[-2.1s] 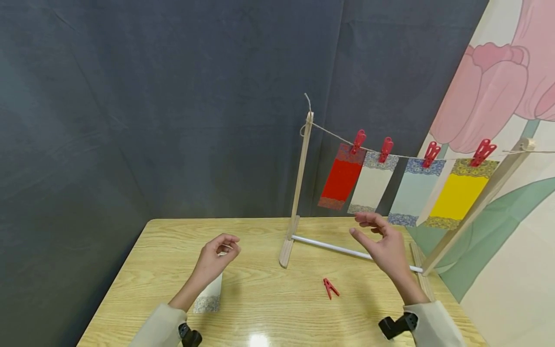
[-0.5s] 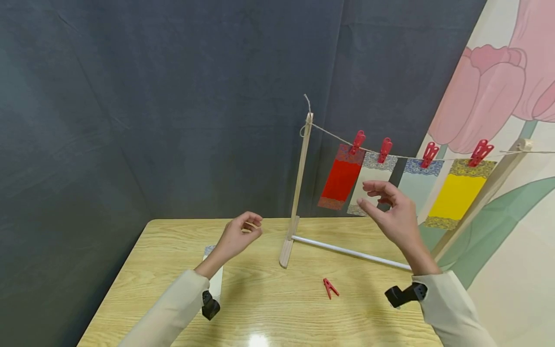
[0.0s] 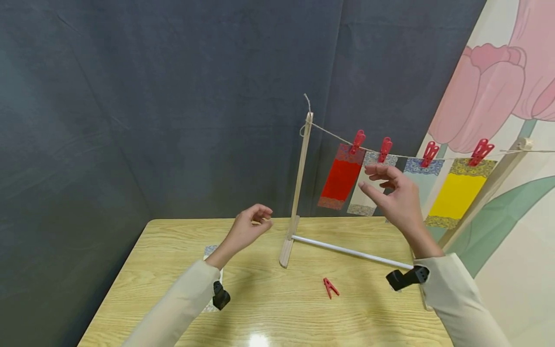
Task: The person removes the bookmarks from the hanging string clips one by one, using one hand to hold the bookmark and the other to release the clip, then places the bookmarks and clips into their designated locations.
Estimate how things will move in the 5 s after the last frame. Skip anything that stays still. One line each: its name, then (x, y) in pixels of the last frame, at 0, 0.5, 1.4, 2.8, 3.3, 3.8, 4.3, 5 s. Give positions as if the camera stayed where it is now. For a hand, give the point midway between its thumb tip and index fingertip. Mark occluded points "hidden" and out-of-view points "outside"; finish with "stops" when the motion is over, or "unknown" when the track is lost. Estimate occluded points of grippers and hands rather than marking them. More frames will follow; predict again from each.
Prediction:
left hand: (278, 219) (284, 213) (295, 205) (306, 198) (309, 201) (311, 201) stops
right hand: (371, 176) (372, 166) (377, 145) (370, 133) (366, 132) (365, 132) (363, 135) (365, 138)

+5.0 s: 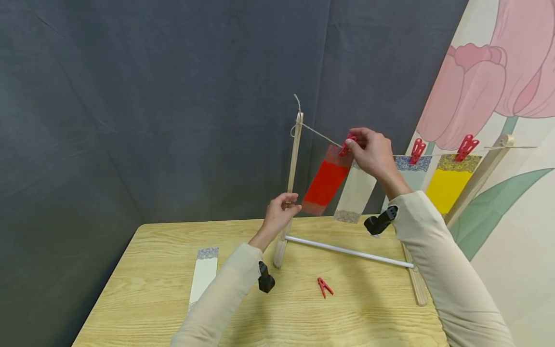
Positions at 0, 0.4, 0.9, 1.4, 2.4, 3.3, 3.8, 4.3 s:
red bookmark with patterned ends: (327, 182) (325, 184) (324, 183) (326, 182) (321, 179) (317, 179) (313, 180) (308, 182)
red plastic clothespin: (347, 146) (347, 146) (347, 146) (347, 145) (343, 140) (342, 139) (343, 134) (344, 132)
left hand: (306, 202) (307, 204) (309, 208) (310, 209) (308, 206) (304, 205) (299, 206) (294, 209)
right hand: (354, 137) (356, 138) (355, 138) (355, 135) (351, 133) (350, 130) (352, 126) (352, 125)

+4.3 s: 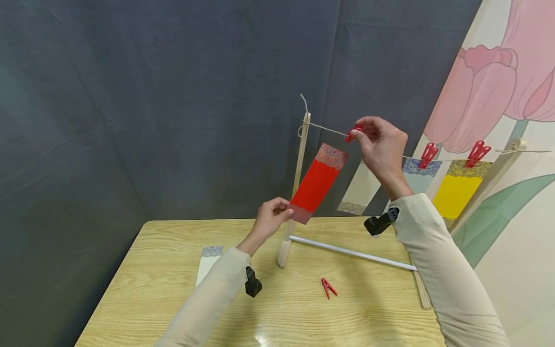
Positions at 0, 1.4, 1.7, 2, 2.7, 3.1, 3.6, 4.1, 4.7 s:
red bookmark with patterned ends: (316, 184) (297, 191) (296, 192) (292, 192) (276, 191) (272, 190) (266, 191) (250, 193) (235, 199)
red plastic clothespin: (353, 134) (358, 134) (360, 134) (360, 136) (358, 142) (360, 147) (362, 153) (365, 165) (365, 174)
left hand: (299, 210) (283, 220) (281, 221) (278, 222) (267, 222) (263, 223) (258, 226) (245, 226) (230, 233)
right hand: (361, 126) (369, 131) (370, 132) (371, 132) (371, 141) (372, 148) (375, 155) (379, 168) (378, 178)

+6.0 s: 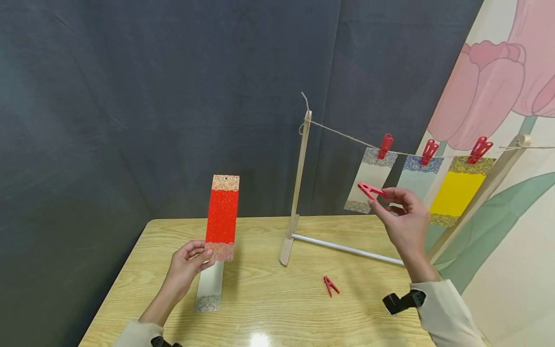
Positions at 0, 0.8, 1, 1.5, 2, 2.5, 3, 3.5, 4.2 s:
red bookmark with patterned ends: (222, 217) (218, 228) (218, 230) (215, 239) (213, 249) (211, 256) (210, 263) stops
red plastic clothespin: (369, 190) (371, 204) (372, 207) (370, 217) (365, 232) (361, 245) (359, 251) (356, 259) (349, 271)
left hand: (217, 250) (213, 261) (212, 263) (209, 269) (207, 276) (205, 283) (203, 290) stops
right hand: (383, 196) (385, 210) (386, 213) (383, 225) (378, 238) (375, 249) (371, 259) (367, 265) (360, 278)

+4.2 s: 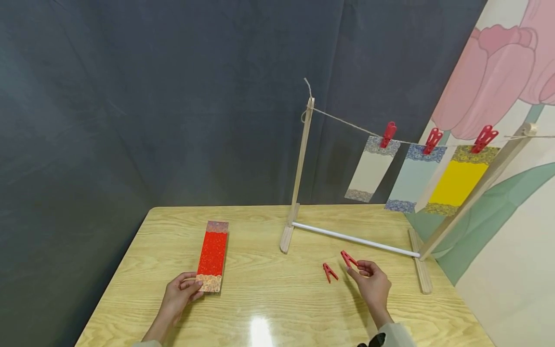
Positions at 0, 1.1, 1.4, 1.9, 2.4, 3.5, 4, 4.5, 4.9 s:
red bookmark with patterned ends: (212, 254) (210, 261) (209, 263) stops
red plastic clothespin: (349, 259) (347, 267) (347, 268) stops
left hand: (207, 278) (204, 285) (203, 287) (202, 288) (201, 289) (202, 278) (208, 268) (218, 256) (225, 246)
right hand: (359, 266) (357, 275) (356, 276) (356, 278) (356, 280) (362, 268) (367, 258) (371, 246) (374, 236)

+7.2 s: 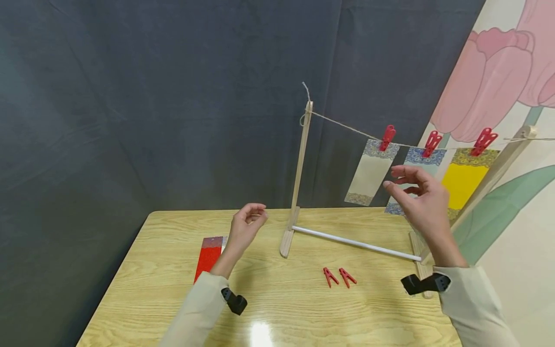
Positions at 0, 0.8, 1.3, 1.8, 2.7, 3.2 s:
left hand: (273, 212) (289, 205) (298, 201) (309, 199) (320, 197) (327, 195)
right hand: (396, 178) (401, 157) (407, 145) (404, 137) (397, 130) (395, 127)

